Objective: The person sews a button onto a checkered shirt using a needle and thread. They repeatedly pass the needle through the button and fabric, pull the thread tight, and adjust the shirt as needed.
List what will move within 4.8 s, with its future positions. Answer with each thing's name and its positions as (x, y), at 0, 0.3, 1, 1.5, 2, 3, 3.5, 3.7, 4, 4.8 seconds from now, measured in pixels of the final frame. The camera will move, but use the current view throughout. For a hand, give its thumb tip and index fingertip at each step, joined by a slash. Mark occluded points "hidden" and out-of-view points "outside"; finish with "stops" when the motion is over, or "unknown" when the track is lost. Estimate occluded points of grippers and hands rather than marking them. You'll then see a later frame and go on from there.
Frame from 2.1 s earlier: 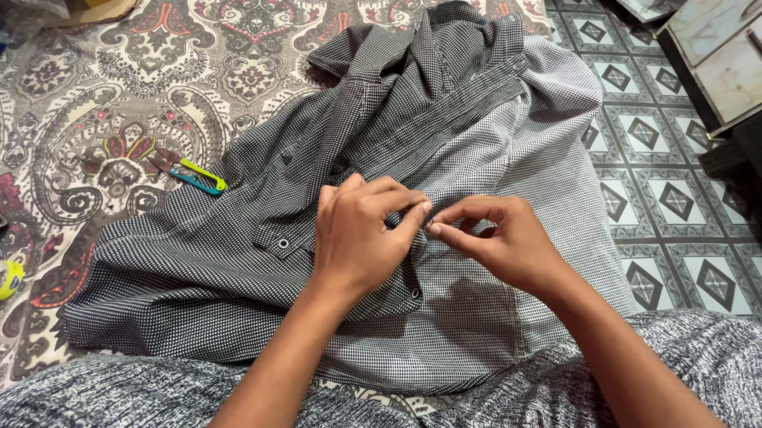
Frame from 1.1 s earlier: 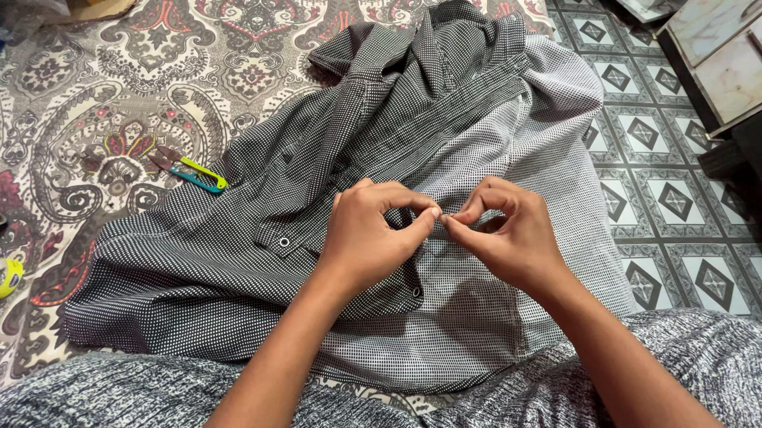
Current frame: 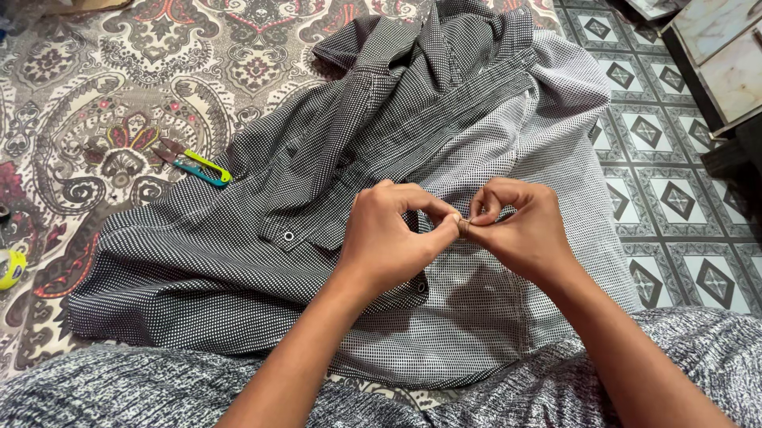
sewing needle: (460, 220) (453, 216) (430, 199) (422, 188) (414, 178) (441, 196) (454, 204) (449, 207) (449, 210) (449, 202)
length of black thread: (464, 224) (461, 231) (443, 206) (443, 201) (450, 191) (465, 203) (458, 205) (453, 210) (451, 212) (453, 201)
left hand: (455, 225)/(450, 222) (446, 216)/(443, 213) (428, 194)/(422, 188) (420, 188)/(415, 186) (409, 180)/(405, 175) (408, 192)/(412, 150) (448, 208)/(441, 201) (449, 209)/(439, 202) (449, 212)/(441, 209) (443, 208)/(436, 203)
right hand: (456, 220)/(491, 229) (444, 230)/(484, 231) (458, 205)/(482, 209) (462, 217)/(459, 208) (481, 205)/(482, 204) (472, 211)/(471, 206) (464, 214)/(463, 207) (455, 221)/(450, 195) (451, 220)/(446, 211) (462, 213)/(453, 196)

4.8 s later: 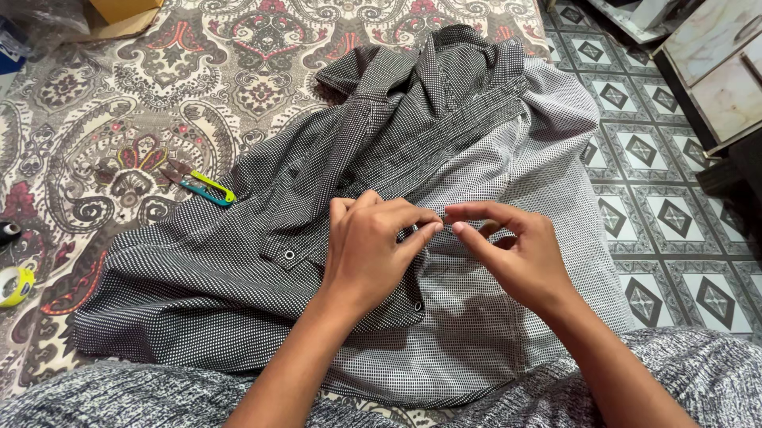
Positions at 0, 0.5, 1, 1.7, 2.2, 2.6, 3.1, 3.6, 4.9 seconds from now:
sewing needle: (443, 222) (439, 236) (449, 219) (453, 234) (443, 227) (446, 231) (449, 240) (455, 247) (446, 231)
length of black thread: (448, 221) (441, 241) (451, 219) (455, 235) (452, 235) (458, 234) (458, 244) (461, 252) (453, 236)
left hand: (437, 228)/(430, 223) (437, 229)/(433, 227) (439, 227)/(441, 222) (443, 232)/(441, 225) (436, 226)/(432, 221) (443, 230)/(436, 224) (446, 242)/(439, 238) (452, 245)/(447, 241) (443, 229)/(438, 227)
right hand: (456, 233)/(448, 216) (444, 248)/(446, 244) (463, 219)/(449, 221) (459, 241)/(459, 230) (460, 247)/(465, 238) (464, 244)/(481, 241) (463, 248)/(490, 252) (458, 252)/(494, 256) (451, 237)/(470, 236)

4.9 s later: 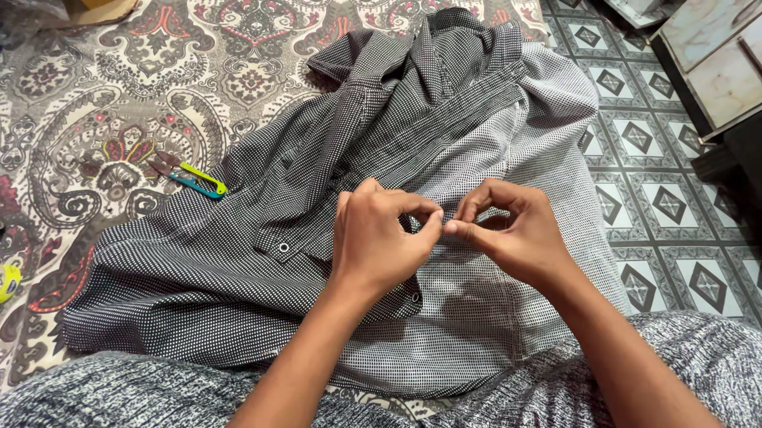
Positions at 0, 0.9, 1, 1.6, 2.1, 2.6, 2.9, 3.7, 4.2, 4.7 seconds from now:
sewing needle: (443, 221) (416, 198) (413, 194) (443, 210) (441, 220) (446, 256) (458, 282) hidden hidden hidden
length of black thread: (450, 226) (446, 221) (446, 218) (446, 209) (444, 219) (467, 206) (486, 194) (490, 161) (478, 174) (514, 184)
left hand: (440, 219)/(435, 217) (415, 196)/(411, 189) (413, 193)/(407, 185) (451, 216)/(440, 209) (443, 228)/(437, 219) (448, 211)/(456, 196) (498, 195)/(493, 182) (477, 162)/(481, 156) (447, 162)/(456, 161) (469, 205)/(470, 203)
right hand: (448, 227)/(467, 225) (451, 228)/(463, 216) (453, 227)/(461, 219) (446, 214)/(459, 192) (444, 228)/(450, 206) (486, 215)/(490, 190) (500, 187)/(513, 162) (496, 173)/(494, 164) (496, 184)/(496, 180) (550, 169)/(550, 167)

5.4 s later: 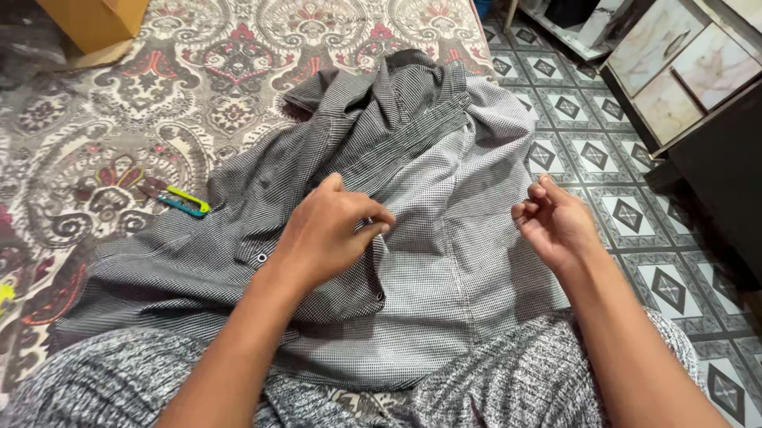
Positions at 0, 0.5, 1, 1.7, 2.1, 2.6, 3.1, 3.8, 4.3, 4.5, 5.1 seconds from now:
sewing needle: (383, 237) (368, 232) (341, 218) (333, 245) (306, 259) (328, 275) (362, 251) (420, 218) (419, 211) (416, 214) (414, 221)
length of black thread: (464, 208) (460, 214) (435, 211) (413, 235) (395, 256) (335, 281) (344, 276) (407, 276) (421, 274) stops
left hand: (384, 231)/(385, 222) (346, 230)/(357, 229) (326, 219)/(334, 221) (324, 252)/(323, 247) (301, 267)/(303, 260) (325, 280)/(305, 281) (303, 267)/(298, 276) (269, 236)/(271, 220) (302, 260)/(291, 239) (288, 238)/(288, 232) (283, 230)/(279, 199)
right hand: (549, 178)/(545, 188) (552, 189)/(549, 195) (533, 193)/(529, 201) (485, 228)/(493, 230) (472, 248)/(475, 244) (341, 285)/(340, 274) (368, 254)/(371, 253) (430, 225)/(428, 216) (425, 219)/(424, 213) (421, 222)/(420, 217) (420, 231)/(420, 227)

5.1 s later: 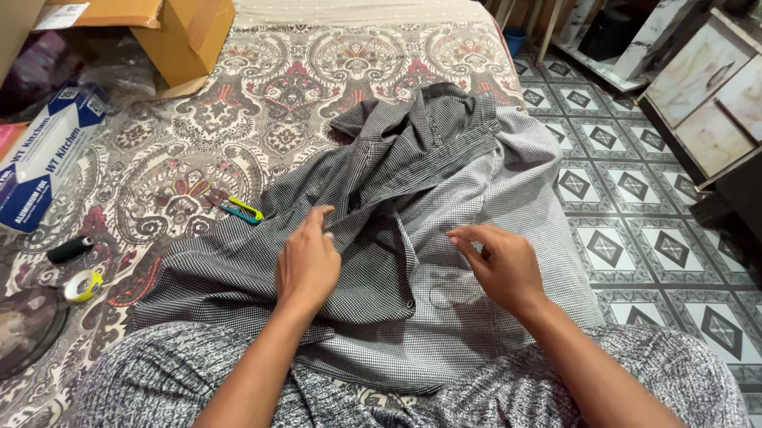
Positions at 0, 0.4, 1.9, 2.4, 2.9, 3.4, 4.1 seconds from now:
sewing needle: (446, 233) (454, 229) (455, 206) (439, 206) (443, 217) (439, 217) (443, 247)
left hand: (329, 234)/(327, 207) (338, 236)/(355, 212) (390, 265)/(366, 222) (344, 211)/(347, 178) (362, 218)/(349, 191) (352, 209)/(341, 182) (313, 268)/(306, 259)
right hand: (452, 242)/(452, 239) (462, 236)/(459, 231) (457, 212)/(461, 208) (447, 219)/(444, 215) (448, 229)/(449, 226) (445, 228)/(441, 219) (445, 256)/(447, 249)

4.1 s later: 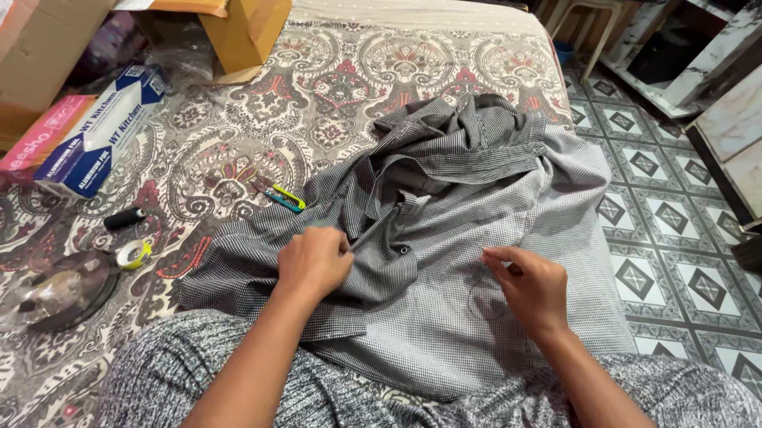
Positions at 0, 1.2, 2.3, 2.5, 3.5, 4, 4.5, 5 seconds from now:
black-and-white checkered shirt: (423, 250) (400, 241) (418, 249) stops
sewing needle: (482, 252) (299, 141) (454, 167) (486, 177) (488, 190) (489, 189) (496, 181) (500, 184)
length of black thread: (486, 300) (301, 198) (411, 194) (426, 202) (416, 197) (416, 193) (417, 191) (424, 193)
left hand: (353, 257)/(347, 249) (277, 212)/(276, 191) (362, 213)/(373, 221) (363, 221)/(370, 224) (343, 205)/(337, 209) (339, 196)/(334, 210) (342, 198)/(339, 217) (345, 201)/(337, 207)
right hand: (484, 261)/(487, 254) (299, 146)/(305, 142) (453, 167)/(455, 175) (476, 204)/(482, 206) (507, 220)/(488, 218) (507, 223)/(488, 214) (489, 209)/(489, 210) (503, 184)/(500, 188)

